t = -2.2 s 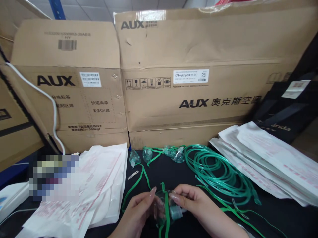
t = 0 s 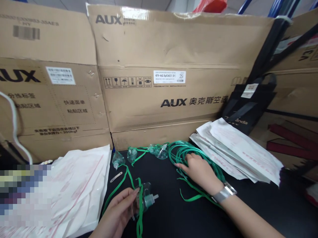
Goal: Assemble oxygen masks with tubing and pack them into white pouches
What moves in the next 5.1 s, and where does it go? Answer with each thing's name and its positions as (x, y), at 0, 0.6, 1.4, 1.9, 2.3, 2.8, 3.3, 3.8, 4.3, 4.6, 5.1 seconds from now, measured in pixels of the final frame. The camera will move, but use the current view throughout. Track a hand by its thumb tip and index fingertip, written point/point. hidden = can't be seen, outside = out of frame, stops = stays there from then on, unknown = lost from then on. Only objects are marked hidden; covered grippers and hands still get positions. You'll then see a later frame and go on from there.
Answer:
clear oxygen mask with green strap: (144, 200) (143, 201) (143, 201) (140, 209) (136, 203) (137, 200) (137, 201) (131, 193) stops
coiled green oxygen tubing: (191, 159) (189, 157) (218, 137) (176, 166) (164, 171) (159, 180) (153, 181) (145, 181) (142, 185) (145, 184) (150, 182)
left hand: (140, 190)/(137, 195) (140, 191)/(137, 197) (140, 189)/(137, 192) (138, 192)/(138, 195) (134, 189)/(135, 187) (134, 189)/(136, 187) (135, 189)/(135, 189) (129, 188)/(133, 186) (130, 186)/(134, 187) (130, 187)/(133, 185) (133, 184)/(136, 186)
right hand: (179, 162)/(185, 163) (188, 147)/(188, 147) (239, 137)/(239, 136) (189, 151)/(190, 154) (175, 161)/(176, 150) (170, 165)/(165, 162) (168, 220)/(152, 203) (162, 203)/(143, 202) (155, 210)/(140, 216) (147, 222)/(147, 213) (156, 196)/(153, 195)

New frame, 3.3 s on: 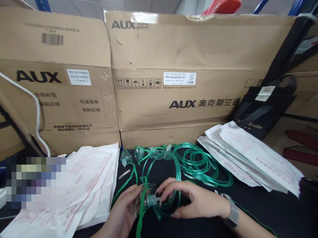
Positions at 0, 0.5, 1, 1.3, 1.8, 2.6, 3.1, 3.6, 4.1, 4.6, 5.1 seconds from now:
clear oxygen mask with green strap: (146, 199) (139, 191) (139, 191) (140, 192) (142, 190) (147, 195) (146, 196) (149, 195) stops
coiled green oxygen tubing: (162, 180) (153, 180) (150, 183) (153, 183) (157, 181) (160, 182) (161, 182) (164, 181) (164, 181) (163, 181) (162, 182)
left hand: (143, 186)/(143, 187) (137, 186)/(141, 184) (138, 184)/(142, 185) (139, 185)/(142, 183) (142, 182)/(145, 184) (151, 192)/(150, 189) (151, 192)/(150, 191) (152, 197)/(151, 190) (150, 195)/(150, 189) (151, 199)/(148, 188) (152, 198)/(149, 192)
right hand: (178, 219)/(162, 201) (169, 203)/(152, 200) (163, 209)/(148, 214) (155, 220)/(155, 212) (163, 196)/(160, 194) (167, 178)/(169, 184) (160, 189)/(161, 190) (165, 186)/(165, 186) (166, 186)/(168, 194) (166, 187)/(166, 195) (167, 188)/(166, 197)

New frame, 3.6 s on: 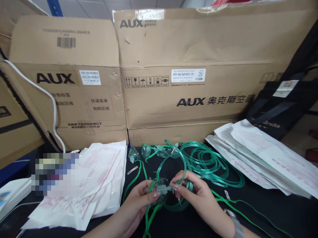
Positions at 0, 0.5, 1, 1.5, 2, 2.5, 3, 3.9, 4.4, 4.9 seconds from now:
clear oxygen mask with green strap: (158, 191) (157, 191) (157, 191) (157, 191) (157, 193) (155, 190) (155, 187) (180, 184) (186, 205) (168, 178)
coiled green oxygen tubing: (172, 178) (173, 178) (172, 179) (170, 180) (167, 180) (168, 176) (176, 177) (189, 164) (193, 166) (176, 168)
left hand: (161, 193)/(160, 187) (159, 191)/(158, 185) (159, 195)/(157, 185) (161, 194)/(158, 189) (161, 196)/(160, 188) (157, 187)/(156, 182) (153, 181)/(155, 178) (157, 184)/(168, 193) (168, 187)/(181, 214) (159, 163)/(162, 165)
right hand: (173, 183)/(174, 184) (175, 184)/(176, 192) (174, 185)/(175, 193) (175, 185)/(175, 194) (174, 188)/(175, 198) (172, 179)/(167, 177) (186, 165)/(183, 166) (203, 156)/(207, 176) (212, 160)/(217, 187) (196, 155)/(187, 159)

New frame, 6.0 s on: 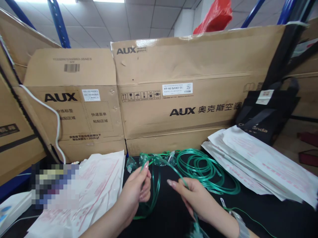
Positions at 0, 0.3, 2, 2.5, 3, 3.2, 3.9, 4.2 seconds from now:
clear oxygen mask with green strap: (197, 231) hidden outside (140, 224) (144, 214) (150, 200) (161, 191) (160, 195)
coiled green oxygen tubing: (155, 184) (158, 189) (132, 163) (136, 181) (130, 178) (129, 183) (155, 206) (154, 208)
left hand: (149, 162)/(150, 175) (167, 174)/(161, 186) (85, 140)/(77, 174) (66, 148)/(48, 194) (76, 152)/(62, 191) (81, 160)/(67, 199) (136, 181)/(134, 203) (136, 183)/(133, 206)
right hand: (168, 180)/(182, 198) (161, 231)/(165, 222) unknown

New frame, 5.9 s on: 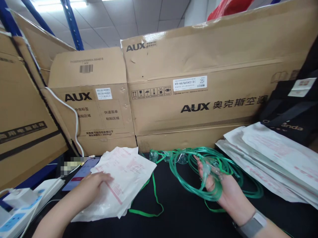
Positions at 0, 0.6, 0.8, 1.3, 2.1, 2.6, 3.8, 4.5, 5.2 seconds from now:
clear oxygen mask with green strap: (211, 170) (204, 176) (202, 179) (198, 183) (195, 185) (195, 188) (175, 181) (168, 197) (164, 199)
coiled green oxygen tubing: (196, 175) (189, 187) (187, 192) (184, 198) (186, 199) (183, 197) (176, 187) (166, 196) (164, 202)
white pouch with red print: (119, 180) (123, 171) (120, 178) (122, 176) (131, 187) (126, 201) (122, 196) (114, 202) (105, 203)
left hand: (105, 179)/(115, 178) (135, 186)/(132, 194) (142, 181)/(136, 196) (145, 194)/(142, 203) (157, 211)/(160, 219) (162, 205)/(169, 211) (159, 197)/(160, 214) (159, 200)/(163, 213) (148, 211)/(149, 179)
right hand: (203, 166)/(201, 157) (195, 168)/(194, 164) (193, 170)/(191, 166) (188, 173)/(186, 170) (189, 177)/(189, 175) (190, 179)/(191, 172) (178, 179)/(180, 193) (170, 193)/(169, 205) (172, 195)/(174, 198)

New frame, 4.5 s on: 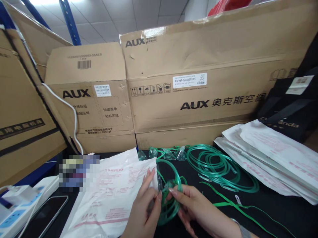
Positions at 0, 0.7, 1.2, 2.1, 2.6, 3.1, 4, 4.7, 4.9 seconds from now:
coiled green oxygen tubing: (165, 190) (164, 197) (162, 191) (169, 185) (168, 194) (169, 188) (170, 188) (173, 184) (174, 184)
white pouch with red print: (114, 197) (106, 198) (118, 182) (127, 172) (126, 178) (129, 178) (129, 179) (133, 176) (125, 175)
left hand: (159, 195)/(163, 207) (148, 206)/(149, 175) (139, 193)/(141, 169) (148, 200)/(156, 181) (150, 201)/(158, 182) (152, 203)/(160, 183) (158, 205)/(162, 186) (161, 204)/(166, 186) (164, 206)/(168, 190)
right hand: (170, 188)/(168, 199) (172, 190)/(173, 193) (171, 187)/(176, 195) (172, 184)/(174, 194) (170, 190)/(176, 202) (170, 185)/(174, 198) (169, 188)/(173, 201) (171, 181)/(169, 194) (169, 185)/(166, 198)

